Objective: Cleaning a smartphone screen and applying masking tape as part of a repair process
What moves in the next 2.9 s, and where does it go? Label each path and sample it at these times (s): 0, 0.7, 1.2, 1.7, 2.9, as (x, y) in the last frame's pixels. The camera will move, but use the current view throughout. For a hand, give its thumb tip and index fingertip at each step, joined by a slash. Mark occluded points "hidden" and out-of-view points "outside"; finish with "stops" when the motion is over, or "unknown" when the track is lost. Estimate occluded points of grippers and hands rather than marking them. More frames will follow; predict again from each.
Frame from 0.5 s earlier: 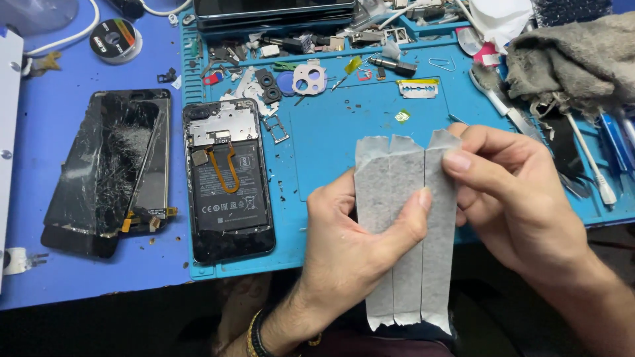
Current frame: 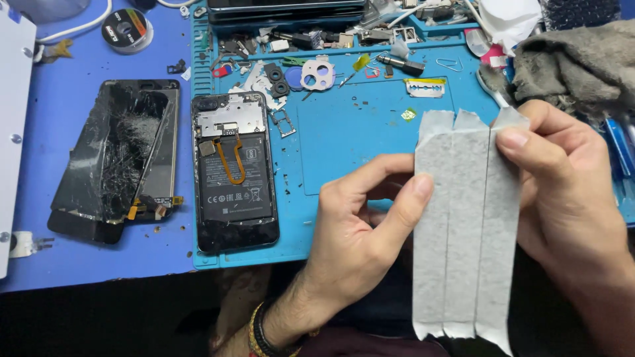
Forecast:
phone screen covered in masking tape: (466, 230) (489, 228) (517, 263) (514, 274) (497, 266)
left hand: (427, 184)/(436, 175) (441, 197)/(431, 181) (444, 200)/(443, 215) (433, 220)/(433, 235) (410, 223)/(416, 229)
right hand: (504, 132)/(513, 148) (487, 187)/(478, 174) (479, 212)/(468, 196) (478, 227)/(467, 207) (467, 220)/(456, 208)

